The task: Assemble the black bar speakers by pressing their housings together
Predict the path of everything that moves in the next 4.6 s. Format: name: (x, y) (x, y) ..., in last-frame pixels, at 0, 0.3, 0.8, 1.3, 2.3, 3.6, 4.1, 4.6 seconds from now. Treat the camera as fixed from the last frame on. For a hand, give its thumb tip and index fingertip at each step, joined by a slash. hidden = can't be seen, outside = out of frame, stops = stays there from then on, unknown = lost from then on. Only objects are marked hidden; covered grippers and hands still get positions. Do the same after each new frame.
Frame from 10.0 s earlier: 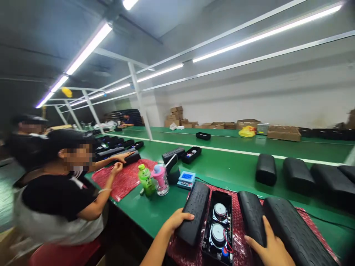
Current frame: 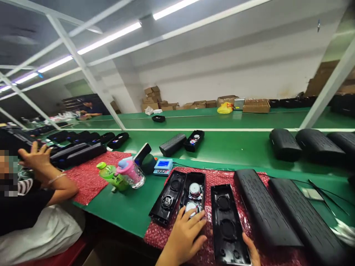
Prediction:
black speaker body with drivers: (194, 199) (194, 200) (193, 199) (191, 202) (203, 203) (209, 201) (196, 199) (213, 217)
black speaker cover: (228, 224) (228, 222) (233, 227) (228, 216) (218, 200) (219, 200) hidden hidden
left hand: (203, 234)/(207, 221) (199, 235)/(203, 228) (202, 231)/(200, 231) (200, 232)/(185, 215) (212, 240)/(193, 209) (212, 243)/(204, 218) (196, 197)/(187, 184) (210, 209)/(201, 186)
right hand: (239, 230)/(224, 227) (244, 227)/(228, 225) (251, 233)/(227, 231) unknown

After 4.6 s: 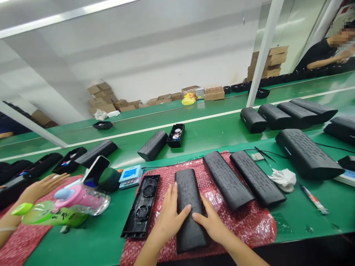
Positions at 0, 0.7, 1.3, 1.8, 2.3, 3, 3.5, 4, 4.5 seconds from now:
black speaker body with drivers: (189, 209) (190, 210) (193, 208) (192, 208) (191, 208) (192, 206) (190, 208) (183, 211) (169, 216)
black speaker cover: (227, 180) (227, 180) (227, 180) (227, 180) (227, 180) (227, 180) (227, 180) (227, 180) (215, 188)
left hand: (185, 204)/(174, 185) (192, 195)/(183, 180) (195, 196)/(186, 179) (195, 195)/(186, 179) unknown
right hand: (194, 213)/(199, 193) (196, 214)/(198, 193) (204, 204)/(199, 193) (203, 207)/(200, 193) (202, 209)/(201, 194) (203, 209)/(200, 194) (201, 210)/(200, 194) (238, 193)/(232, 186) (209, 188)/(215, 166)

